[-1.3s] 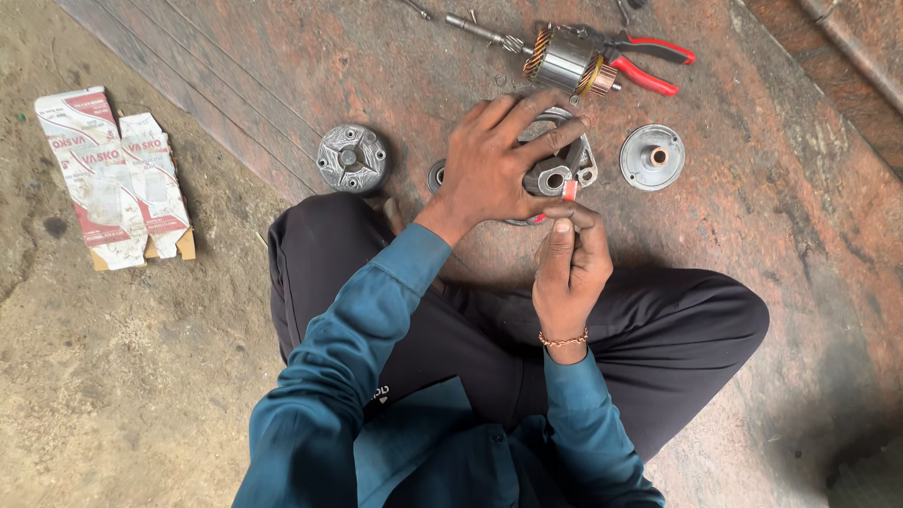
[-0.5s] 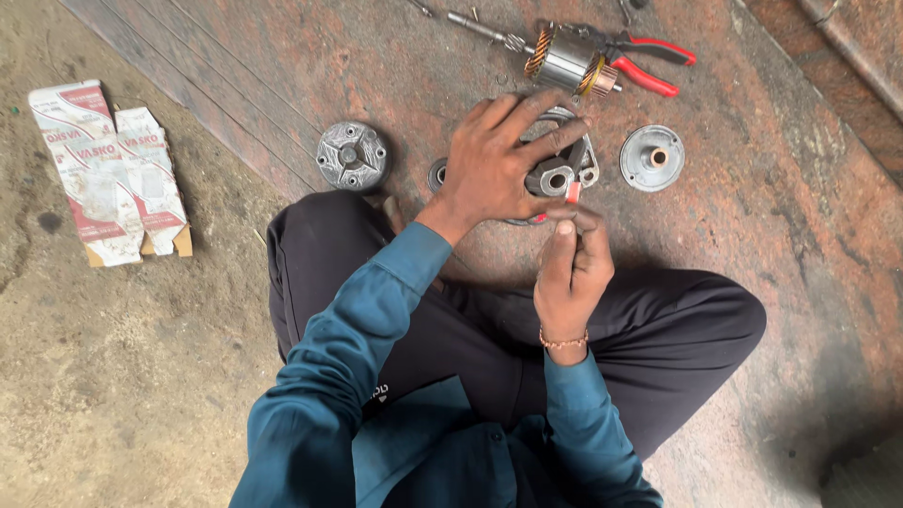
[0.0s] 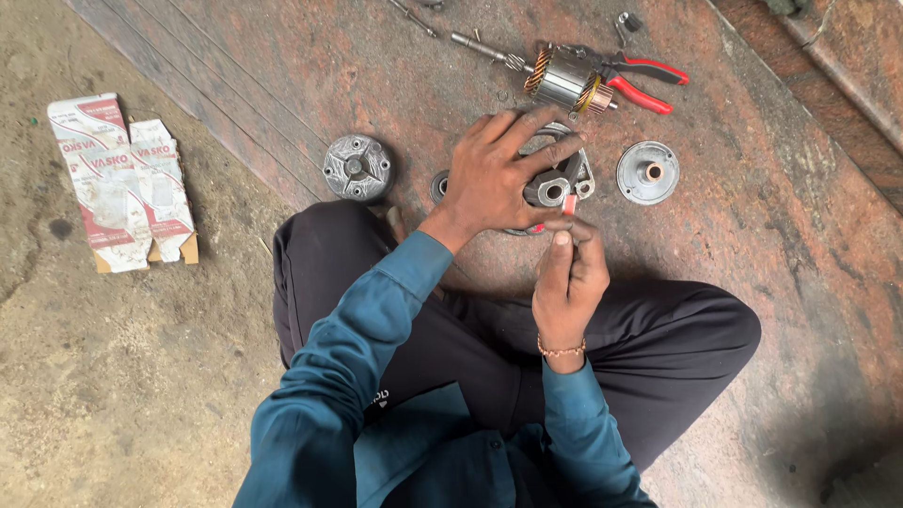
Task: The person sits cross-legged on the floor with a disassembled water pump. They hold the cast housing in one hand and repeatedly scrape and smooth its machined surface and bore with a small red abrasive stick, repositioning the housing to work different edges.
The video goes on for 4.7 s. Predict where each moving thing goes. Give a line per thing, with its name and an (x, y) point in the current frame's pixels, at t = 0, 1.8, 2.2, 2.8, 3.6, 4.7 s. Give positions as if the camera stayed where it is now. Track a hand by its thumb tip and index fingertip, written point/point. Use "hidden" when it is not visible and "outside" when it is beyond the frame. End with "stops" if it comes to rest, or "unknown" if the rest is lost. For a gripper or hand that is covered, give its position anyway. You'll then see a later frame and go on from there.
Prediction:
red abrasive stick: (569, 207) hidden (585, 204) (578, 239) (573, 216) (569, 215)

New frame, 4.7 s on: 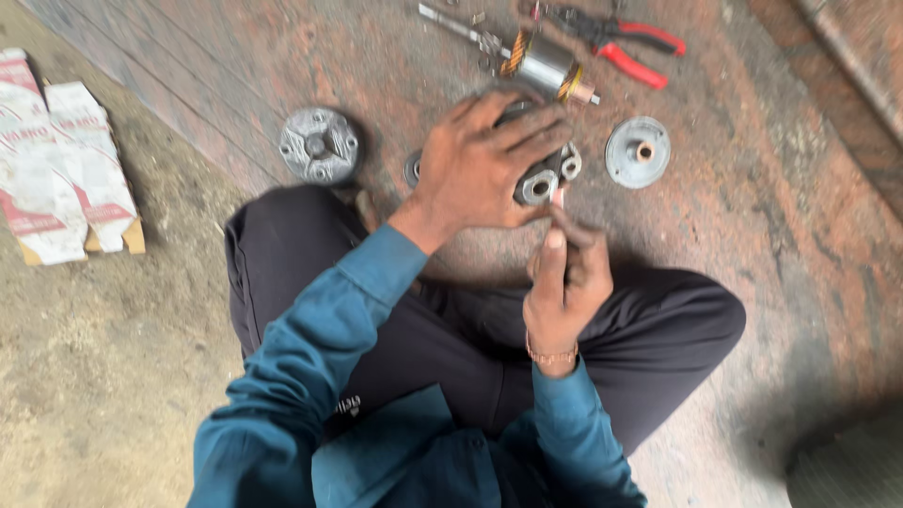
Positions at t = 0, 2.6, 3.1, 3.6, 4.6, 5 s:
cast metal pump housing: (535, 164) (479, 124) (508, 171) (518, 165) (522, 159) (523, 157)
red abrasive stick: (557, 202) (519, 131) (571, 180) (624, 229) (559, 231) (559, 233)
left hand: (559, 199)/(562, 130) (499, 145)/(523, 91) (521, 183)/(527, 131) (547, 206)/(558, 148) (549, 183)/(560, 139) (554, 177)/(563, 132)
right hand: (557, 230)/(553, 210) (521, 174)/(542, 138) (598, 180)/(609, 157) (636, 238)/(637, 229) (544, 215)/(555, 206) (545, 210)/(554, 204)

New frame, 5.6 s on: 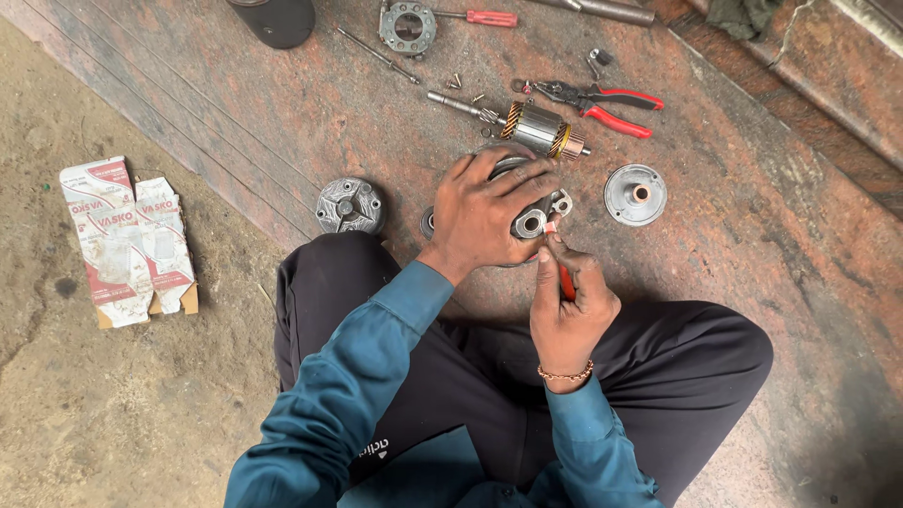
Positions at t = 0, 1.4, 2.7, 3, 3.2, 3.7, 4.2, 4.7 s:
red abrasive stick: (562, 267) (563, 259) (567, 252) (568, 257) (565, 258) (566, 246) (564, 265) (571, 252)

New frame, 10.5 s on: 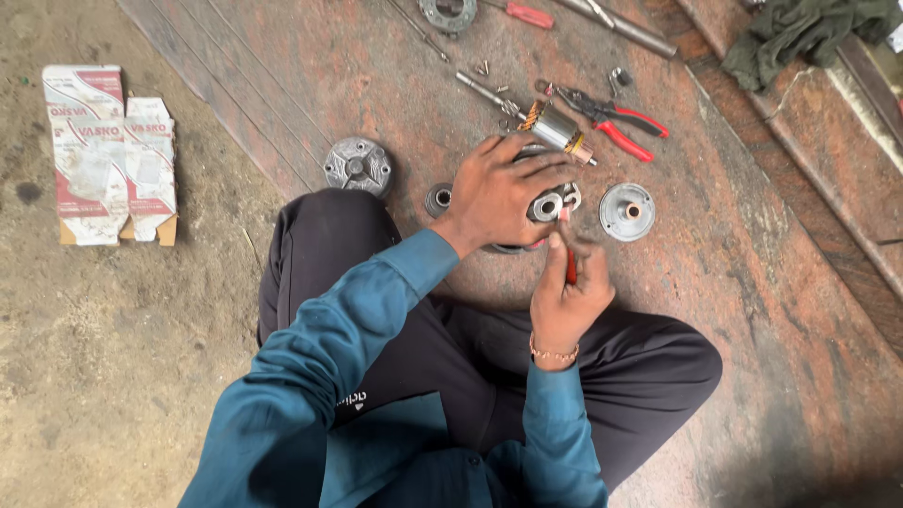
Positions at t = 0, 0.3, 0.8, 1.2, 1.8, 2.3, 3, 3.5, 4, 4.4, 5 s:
red abrasive stick: (569, 251) (568, 253) (567, 252) (571, 244) (574, 239) (573, 247) (571, 241) (568, 246) (570, 248) (568, 247) (577, 230)
right hand: (560, 235)/(565, 233) (560, 233)/(564, 236) (558, 234)/(562, 231) (559, 233)/(564, 232) (559, 230)/(563, 231) (559, 232)/(563, 233) (558, 225)/(562, 228) (559, 230)/(561, 231) (560, 229)/(564, 234) (558, 231)/(563, 230) (574, 230)/(590, 213)

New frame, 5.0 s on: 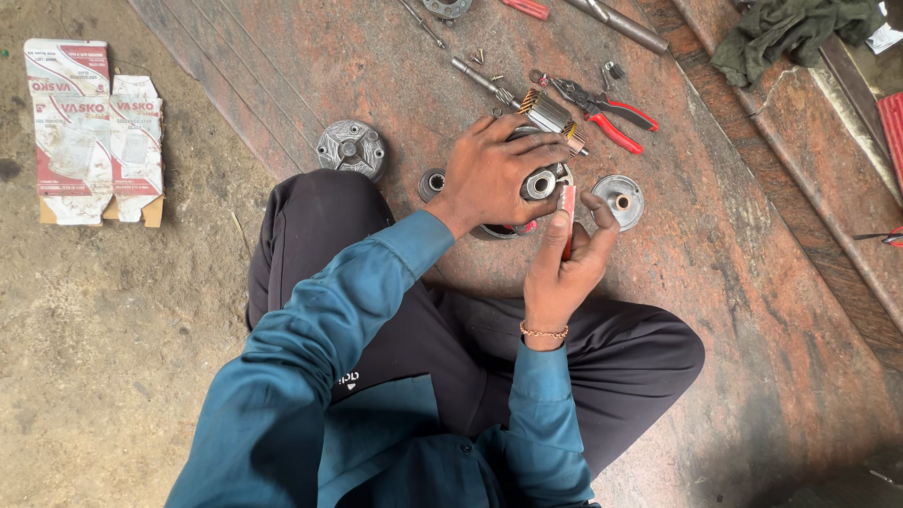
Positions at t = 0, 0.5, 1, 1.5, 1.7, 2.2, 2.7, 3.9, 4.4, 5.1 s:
cast metal pump housing: (529, 179) (531, 180) (534, 180) (539, 181) (539, 179) (535, 184) (537, 183) (540, 187) (545, 193) (550, 191)
red abrasive stick: (567, 216) (564, 187) (566, 184) (576, 169) (580, 194) (570, 169) (561, 206) (572, 205) (578, 195) (588, 186)
left hand: (562, 198)/(564, 151) (550, 209)/(567, 146) (552, 208)/(570, 145) (552, 207)/(574, 145) (551, 205)/(573, 148) (548, 211)/(567, 150) (553, 201)/(573, 144) (550, 212)/(576, 155) (553, 224)/(583, 155) (566, 223)/(585, 153)
right hand: (564, 215)/(580, 199) (562, 201)/(567, 196) (562, 190)/(569, 197) (573, 194)/(577, 199) (580, 207)/(577, 210) (561, 195)/(566, 203) (565, 212)/(564, 218) (574, 211)/(575, 208) (579, 199)/(585, 198) (582, 214)/(585, 211)

